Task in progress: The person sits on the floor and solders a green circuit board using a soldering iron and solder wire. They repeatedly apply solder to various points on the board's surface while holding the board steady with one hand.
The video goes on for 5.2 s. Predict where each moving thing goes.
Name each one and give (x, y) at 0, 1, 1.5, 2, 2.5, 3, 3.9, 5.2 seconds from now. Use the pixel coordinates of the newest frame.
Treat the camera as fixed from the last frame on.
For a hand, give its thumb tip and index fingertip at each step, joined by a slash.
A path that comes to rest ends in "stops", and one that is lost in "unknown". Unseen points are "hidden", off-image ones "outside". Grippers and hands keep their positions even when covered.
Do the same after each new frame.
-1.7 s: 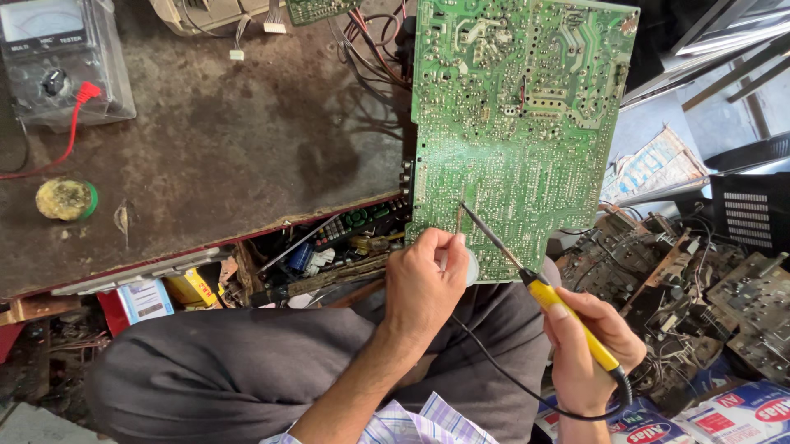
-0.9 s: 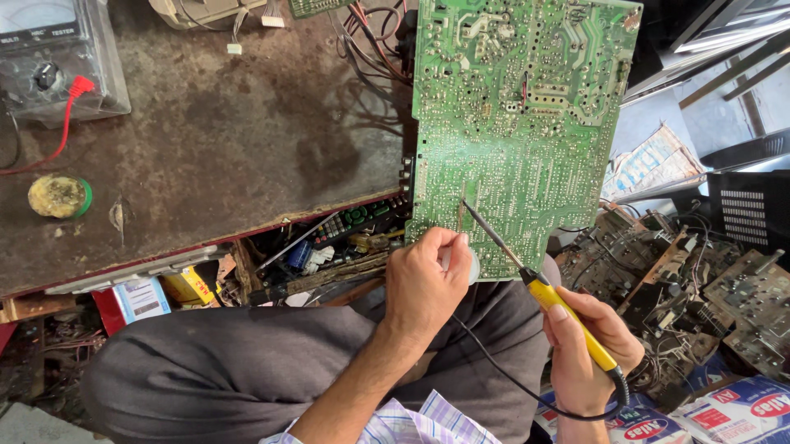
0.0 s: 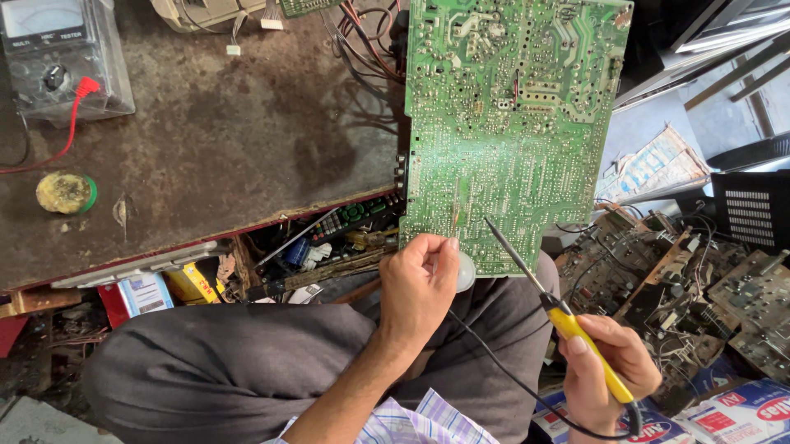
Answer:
yellow-handled soldering iron: (564, 321) (528, 293) (524, 294) (537, 284) (535, 284) (535, 281) stops
small white spool of solder wire: (464, 271) (462, 261) (461, 261) (461, 262) (462, 261) (459, 257) (459, 255) (462, 250)
left hand: (454, 242)/(452, 252) (452, 230)/(453, 241) (451, 233)/(453, 243) (453, 234)/(452, 242) (454, 236)/(452, 238) (455, 238)/(450, 237) (457, 242)/(452, 233) (461, 247)/(454, 229)
right hand: (578, 335)/(583, 326) (542, 303)/(547, 292) (533, 309)/(543, 294) (557, 297)/(553, 284) (555, 297)/(554, 284) (555, 297)/(553, 285) (550, 297)/(545, 285) (548, 292)/(544, 282)

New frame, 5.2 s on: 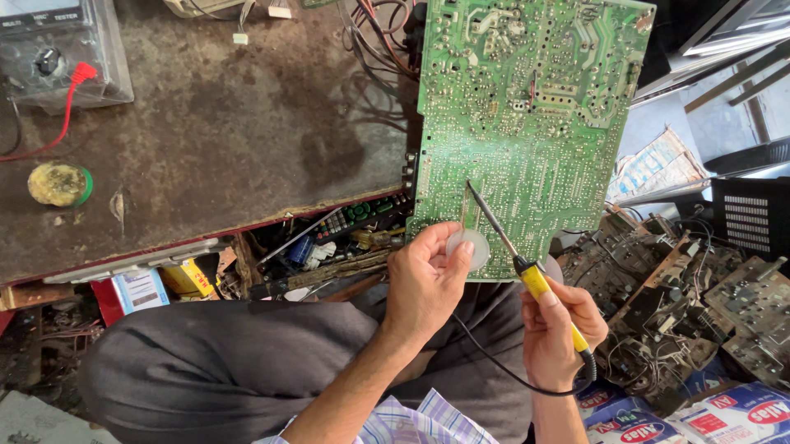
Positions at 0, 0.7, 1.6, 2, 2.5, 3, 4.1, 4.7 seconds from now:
yellow-handled soldering iron: (535, 280) (530, 279) (531, 284) (524, 286) (525, 287) (585, 312) (549, 300) (538, 299)
small white spool of solder wire: (469, 249) (464, 249) (464, 254) (461, 256) (461, 257) (473, 247) (472, 264) (469, 267)
left hand: (468, 246)/(460, 228) (464, 246)/(450, 226) (465, 246)/(444, 227) (461, 251)/(440, 228) (462, 252)/(440, 229) (469, 241)/(466, 219) (459, 245)/(469, 251) (457, 249)/(466, 253)
right hand: (552, 293)/(548, 282) (547, 294)/(545, 286) (549, 298)/(546, 289) (540, 302)/(538, 293) (541, 301)/(539, 292) (605, 328)/(600, 321) (563, 312)/(569, 301) (551, 308)/(558, 297)

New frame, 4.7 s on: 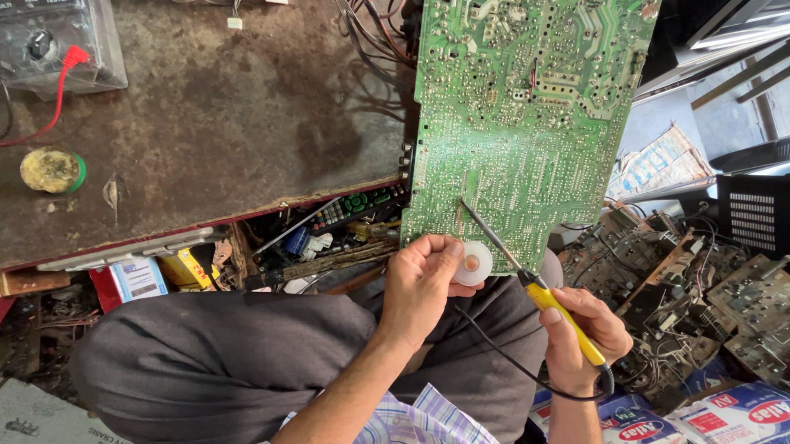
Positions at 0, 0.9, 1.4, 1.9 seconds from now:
yellow-handled soldering iron: (539, 296) (525, 302) (521, 297) (533, 285)
small white spool of solder wire: (470, 263) (438, 260) (439, 259) (453, 254)
left hand: (458, 244)/(467, 249) (448, 254)/(435, 243) (450, 248)/(441, 240) (462, 248)/(448, 239)
right hand: (552, 305)/(560, 295) (539, 317)/(542, 307) (538, 310)/(532, 299) (553, 299)/(546, 288)

